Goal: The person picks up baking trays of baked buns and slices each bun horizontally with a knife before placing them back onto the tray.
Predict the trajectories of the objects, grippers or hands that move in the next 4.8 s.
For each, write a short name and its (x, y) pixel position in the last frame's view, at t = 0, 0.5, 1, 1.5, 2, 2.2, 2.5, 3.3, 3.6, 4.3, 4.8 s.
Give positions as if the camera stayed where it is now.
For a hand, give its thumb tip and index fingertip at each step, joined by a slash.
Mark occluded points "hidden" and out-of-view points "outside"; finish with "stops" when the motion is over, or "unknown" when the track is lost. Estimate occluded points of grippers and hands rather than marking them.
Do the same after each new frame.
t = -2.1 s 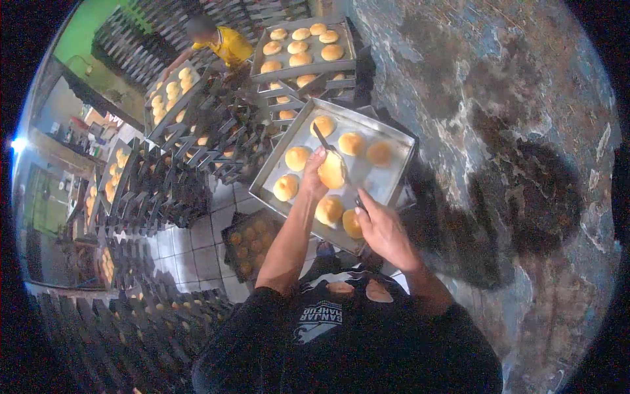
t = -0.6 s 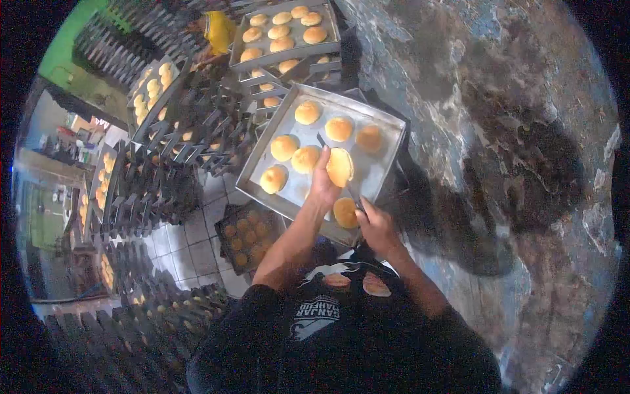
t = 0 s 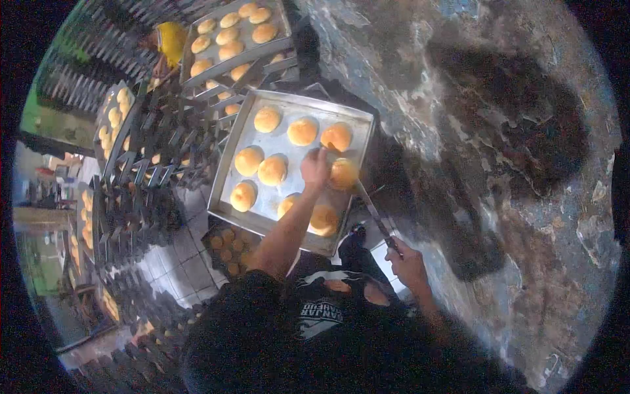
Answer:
long knife with black handle: (375, 214) (403, 219) (323, 167) (290, 210) (291, 215) (291, 215) (282, 193) (287, 200) (291, 192) (325, 212) (356, 201)
round golden bun: (337, 137) (339, 136) (281, 146) (257, 164) (259, 170) (259, 171) (270, 169) (280, 180) (298, 188) (293, 169) (317, 145)
left hand: (326, 149)/(321, 153) (345, 133)/(334, 138) (258, 138)/(277, 130) (229, 154)/(247, 145) (232, 159)/(247, 151) (232, 159)/(247, 151) (243, 157)/(262, 150) (260, 162)/(271, 158) (279, 170)/(289, 166) (269, 150)/(288, 151) (292, 127)/(315, 126)
right hand: (389, 251)/(389, 238) (414, 258)/(411, 248) (347, 226)/(348, 201) (319, 249)/(318, 225) (324, 259)/(323, 235) (324, 257)/(322, 234) (316, 246)/(319, 218) (319, 248)/(321, 225) (321, 235)/(320, 212) (342, 241)/(342, 221) (365, 228)/(365, 214)

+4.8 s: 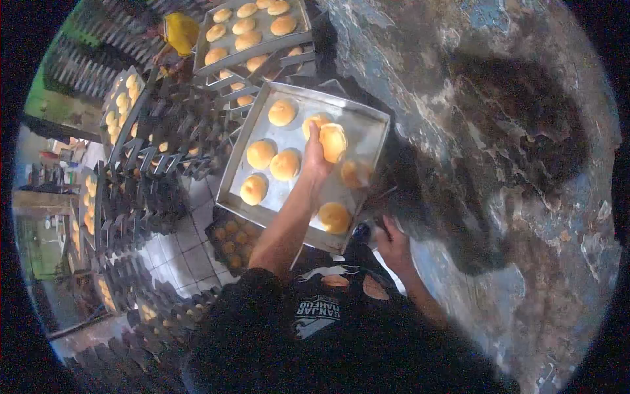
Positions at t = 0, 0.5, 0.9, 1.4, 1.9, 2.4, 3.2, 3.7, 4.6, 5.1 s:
long knife with black handle: (370, 202) (395, 194) (378, 166) (313, 189) (317, 192) (319, 175) (326, 198) (321, 178) (381, 203) (365, 183)
round golden bun: (333, 143) (359, 134) stops
round golden bun: (314, 126) (320, 128) (326, 130) (281, 146) (288, 153) (312, 163) (313, 177) (323, 173) (310, 141) (310, 141)
left hand: (310, 123)/(333, 123) (322, 121)/(309, 124) (321, 125)/(323, 119) (247, 139)/(272, 129) (255, 141)/(280, 135) (283, 145)/(300, 143) (297, 156)/(307, 156) (309, 154)/(317, 155) (289, 120)/(292, 123) (299, 111)/(281, 112)
right hand: (378, 229)/(378, 215) (398, 236)/(400, 225) (386, 219)/(388, 199) (347, 240)/(345, 215) (348, 244)/(346, 220) (346, 236)/(346, 210) (352, 243)/(349, 219) (344, 223)/(344, 203) (387, 242)/(386, 230) (376, 226)/(373, 217)

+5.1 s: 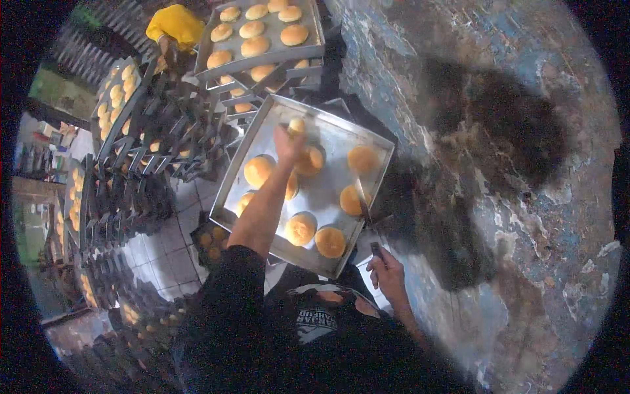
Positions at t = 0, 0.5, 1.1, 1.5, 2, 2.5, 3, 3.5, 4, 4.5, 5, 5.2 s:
long knife with black handle: (367, 215) (322, 198) (325, 214) (323, 219) (330, 217) (340, 247) (341, 254) (337, 241) (327, 212) (312, 197) (301, 183) (307, 184)
round golden bun: (294, 128) (280, 156) (313, 188) (296, 177) (309, 186) (299, 192) (305, 205) (317, 201) (326, 197) (317, 186) (306, 174) (306, 167)
left hand: (303, 130)/(284, 128) (251, 147)/(275, 140) (283, 169)/(302, 164) (266, 165)/(288, 161) (283, 175)/(300, 169) (287, 182)/(294, 168) (305, 200)/(307, 169) (318, 197)/(317, 167) (322, 186)/(323, 165) (307, 173)/(313, 161) (290, 159)/(290, 151) (287, 150)/(288, 144)
right hand: (375, 258)/(372, 248) (349, 255)/(347, 231) (350, 271)/(352, 246) (348, 274)/(350, 250) (351, 277)/(354, 252) (360, 290)/(356, 269) (362, 292)/(357, 270) (358, 280)/(354, 263) (348, 257)/(346, 241) (332, 239)/(331, 223) (320, 221)/(319, 207) (326, 218)/(327, 203)

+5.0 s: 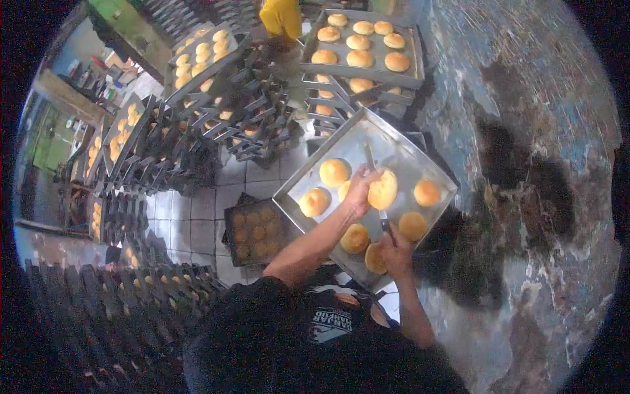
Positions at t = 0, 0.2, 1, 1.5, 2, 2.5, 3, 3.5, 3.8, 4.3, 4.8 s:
long knife with black handle: (378, 195) (385, 197) (411, 185) (317, 256) (311, 283) (312, 272) (271, 272) (243, 279) (370, 293) (438, 286) (425, 236)
round golden bun: (382, 189) (382, 184) (375, 144) (375, 144) (375, 144) (375, 144) (375, 144) (375, 144) hidden hidden hidden
metal baking tray of buns: (256, 232) (256, 232) (256, 232) (256, 232) (256, 232) (254, 234) (230, 247) (218, 240) (327, 225) (375, 202) (384, 201)
round golden bun: hidden hidden hidden hidden (275, 245) (275, 245) (245, 272) (222, 288) (299, 266) (343, 237) (352, 250)
round golden bun: hidden hidden hidden hidden (261, 248) (261, 248) (230, 268) (201, 267) (285, 236) (337, 207) (346, 209)
left hand: (381, 170)/(379, 164) (378, 162)/(375, 157) (342, 135)/(339, 135) (262, 265)/(253, 262) (265, 276)/(272, 278) (271, 255)/(278, 254) (239, 286)/(244, 284) (217, 308)/(223, 305) (276, 286)/(280, 286) (318, 240)/(321, 238) (335, 238)/(323, 231)
right hand: (384, 234)/(386, 221) (392, 232)/(396, 219) (410, 227)/(412, 218) (339, 289)/(340, 285) (317, 299)/(323, 300) (308, 286)/(313, 287) (280, 298)/(286, 295) (272, 327)/(275, 313) (373, 339)/(374, 329) (417, 328)/(417, 323) (403, 285)/(403, 277)

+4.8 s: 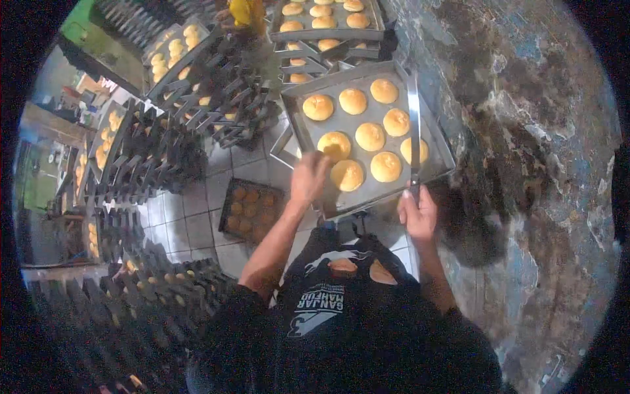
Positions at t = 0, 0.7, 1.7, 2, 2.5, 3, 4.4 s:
long knife with black handle: (414, 138) (416, 150) (379, 160) (376, 160) (384, 165) (378, 152) (370, 171)
round golden bun: (346, 175) (372, 171) (349, 139) (346, 143) (369, 172) (372, 165) (369, 171)
left hand: (328, 163)/(314, 162) (375, 174)/(358, 158) (313, 120)/(338, 115) (318, 122)/(338, 117) (352, 141)/(356, 138) (357, 141)/(360, 137) (351, 150)/(360, 147)
right hand: (406, 193)/(404, 186) (424, 204)/(420, 199) (401, 206)/(402, 179) (403, 207)/(400, 184) (412, 216)/(408, 192) (408, 206)/(404, 181) (397, 215)/(393, 195)

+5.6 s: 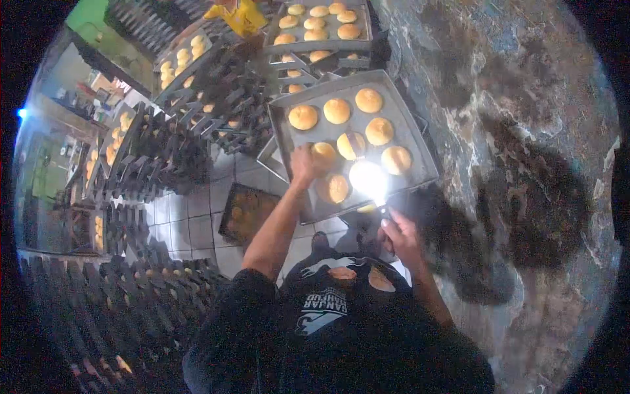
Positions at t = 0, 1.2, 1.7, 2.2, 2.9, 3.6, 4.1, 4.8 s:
long knife with black handle: (368, 179) (332, 170) (334, 163) (344, 185) (346, 183) (352, 174) (347, 183) (364, 148)
round golden bun: (321, 156) (309, 153) (320, 159) (312, 169) (329, 173) (348, 171) (327, 162) (314, 147)
left hand: (327, 158)/(309, 146) (280, 140)/(302, 133) (299, 141)/(316, 137) (307, 149)/(312, 150) (325, 152)/(333, 150) (342, 151)/(346, 145) (317, 144)/(320, 145) (316, 114)/(296, 108)
right hand: (385, 222)/(379, 211) (357, 219)/(358, 195) (363, 214)/(361, 192) (372, 228)/(372, 207) (372, 221)/(367, 204) (376, 213)/(372, 201) (374, 212)/(368, 201) (381, 189)/(377, 186)

